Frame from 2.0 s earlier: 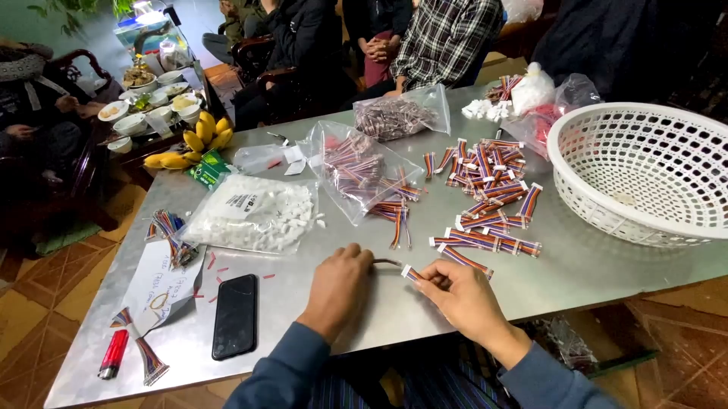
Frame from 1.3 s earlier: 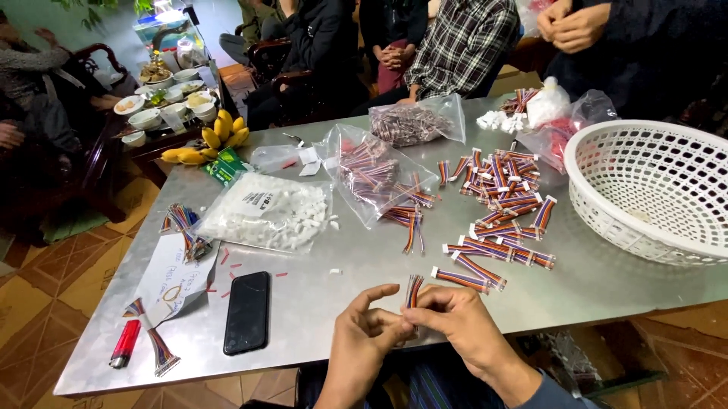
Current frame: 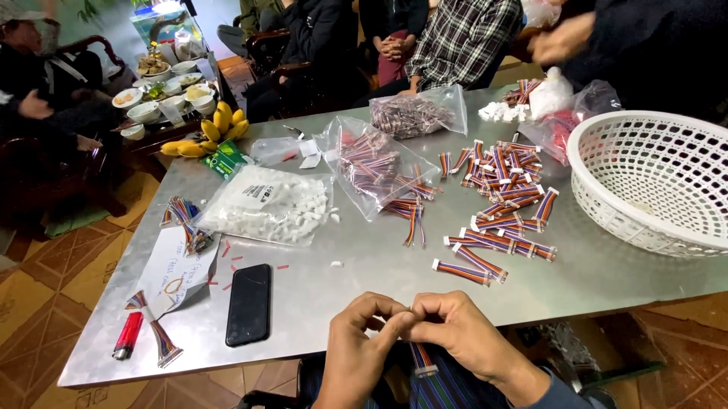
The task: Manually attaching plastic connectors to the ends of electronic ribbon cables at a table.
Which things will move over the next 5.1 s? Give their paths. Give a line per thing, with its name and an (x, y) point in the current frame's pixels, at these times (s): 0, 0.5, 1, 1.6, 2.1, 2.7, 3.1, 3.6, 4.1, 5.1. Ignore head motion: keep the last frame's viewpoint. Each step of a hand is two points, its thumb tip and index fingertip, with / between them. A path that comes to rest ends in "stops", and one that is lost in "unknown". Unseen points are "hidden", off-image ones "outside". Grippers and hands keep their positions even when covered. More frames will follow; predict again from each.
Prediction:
multicolored ribbon cable: (417, 348) (412, 311) (412, 311) (435, 295) (431, 304) (430, 309) (431, 311) (428, 316) stops
small white plastic connector: (337, 264) (337, 264) (337, 264) (347, 278) (386, 296) (397, 300) (398, 304) stops
left hand: (411, 315)/(408, 322) (398, 295)/(395, 308) (397, 298)/(399, 313) (356, 284)/(354, 278) (389, 296)/(394, 288) (395, 299)/(404, 286) (396, 302)/(408, 291) (398, 308)/(408, 299) stops
right hand: (397, 329)/(427, 338) (397, 310)/(400, 324) (398, 308)/(404, 323) (417, 292)/(423, 307) (415, 301)/(421, 317) (410, 306)/(407, 319) (414, 308)/(412, 322) (411, 313)/(417, 327) (414, 312)/(419, 325) (414, 308)/(418, 320)

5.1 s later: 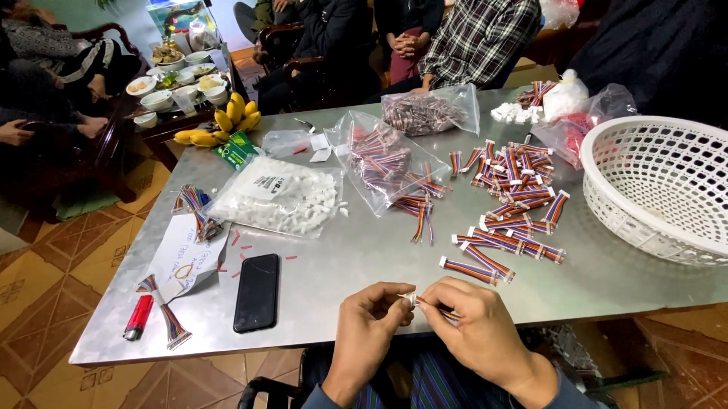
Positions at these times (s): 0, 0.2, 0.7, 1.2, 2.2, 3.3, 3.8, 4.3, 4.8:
right hand: (422, 302)/(425, 313) (420, 305)/(426, 317) (422, 302)/(427, 315) (421, 312)/(427, 323) (423, 311)/(440, 319) (420, 307)/(426, 315) (420, 305)/(421, 312) (417, 307)/(420, 314) (418, 305)/(421, 317)

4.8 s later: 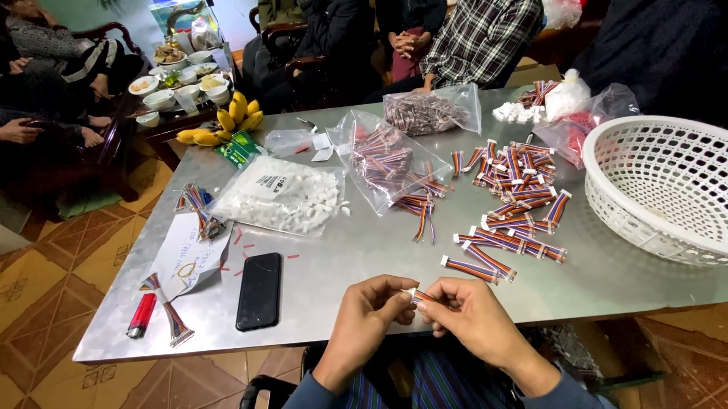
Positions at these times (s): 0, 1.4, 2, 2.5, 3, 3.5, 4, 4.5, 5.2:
multicolored ribbon cable: (437, 303) (437, 303) (429, 303) (429, 300) (458, 271) (461, 269) (463, 260) stops
multicolored ribbon cable: (425, 219) (425, 219) (425, 219) (425, 219) (425, 219) (422, 217) (397, 248) (421, 279) (420, 290)
small white plastic connector: (411, 294) (414, 297) (410, 295) (408, 291) (441, 264) (442, 260) (444, 255) (448, 240) (448, 240)
left hand: (410, 293)/(419, 289) (413, 293)/(411, 311) (409, 288)/(409, 308) (407, 284)/(406, 305) (425, 254)/(424, 258) (405, 234)/(403, 239) (379, 266)/(376, 272) (398, 285)/(379, 261) (418, 303)/(406, 315)
right hand: (418, 303)/(421, 315) (414, 300)/(421, 314) (409, 302)/(413, 311) (410, 298)/(412, 311) (443, 272)/(447, 288) (448, 270)/(449, 291) (453, 262)/(452, 251) (418, 288)/(421, 288) (408, 299)/(417, 311)

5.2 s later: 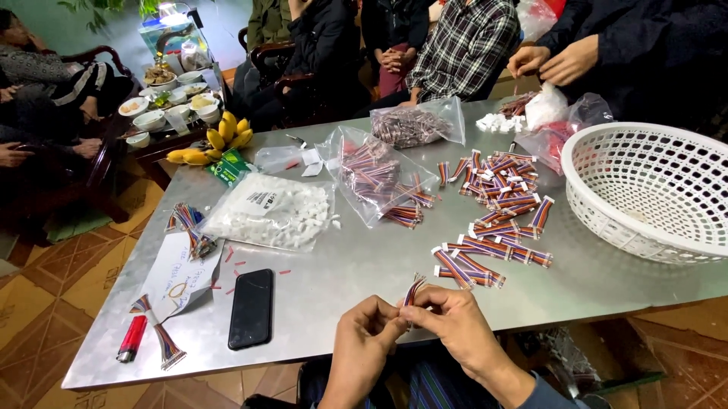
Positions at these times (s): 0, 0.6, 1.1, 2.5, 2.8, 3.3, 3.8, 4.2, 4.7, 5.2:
multicolored ribbon cable: (411, 301) (414, 304) (414, 309) (411, 343) (418, 352) (428, 346) (424, 340) (426, 353) (424, 317) (420, 335)
left hand: (410, 314)/(399, 327) (411, 321)/(400, 336) (410, 324)/(411, 331) (416, 316)/(413, 318) (416, 313)/(410, 322) (405, 306)/(399, 325) (411, 310)/(404, 325) (412, 312)/(404, 327) (426, 341)/(423, 352) (411, 314)/(410, 311)
right hand: (400, 310)/(409, 322) (403, 308)/(409, 317) (402, 314)/(414, 322) (399, 328)/(420, 341) (401, 331)/(407, 342) (403, 322)/(423, 343) (402, 326)/(411, 342) (402, 337)/(426, 348) (413, 308)/(427, 328) (405, 321)/(420, 336)

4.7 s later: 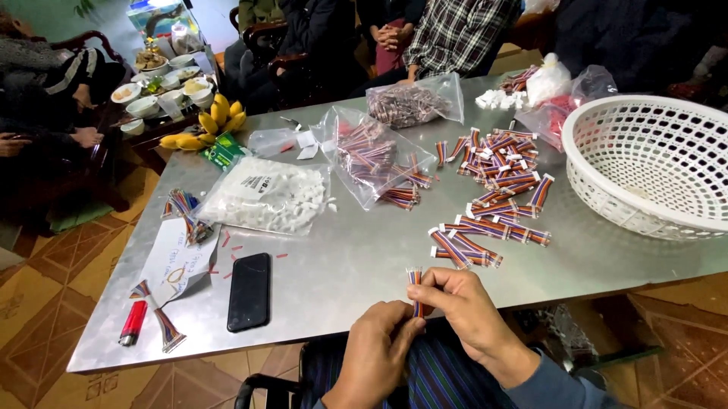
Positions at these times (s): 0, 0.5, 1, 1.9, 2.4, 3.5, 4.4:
multicolored ribbon cable: (416, 297) (414, 314) (421, 327) (425, 281) (423, 282) (420, 295) (422, 298)
small white plastic connector: (332, 208) (332, 208) (332, 208) (332, 208) hidden (385, 287) (391, 291)
left hand: (420, 321)/(417, 331) (404, 294)/(404, 291) (415, 301)/(407, 306) (357, 242)/(355, 222) (334, 216)/(335, 217) (383, 286)/(387, 278) (389, 288)/(395, 283)
right hand: (406, 288)/(421, 307) (398, 301)/(414, 316) (403, 313)/(427, 322) (407, 275)/(415, 287) (406, 276)/(418, 291) (406, 294)/(403, 302) (406, 296)/(404, 309)

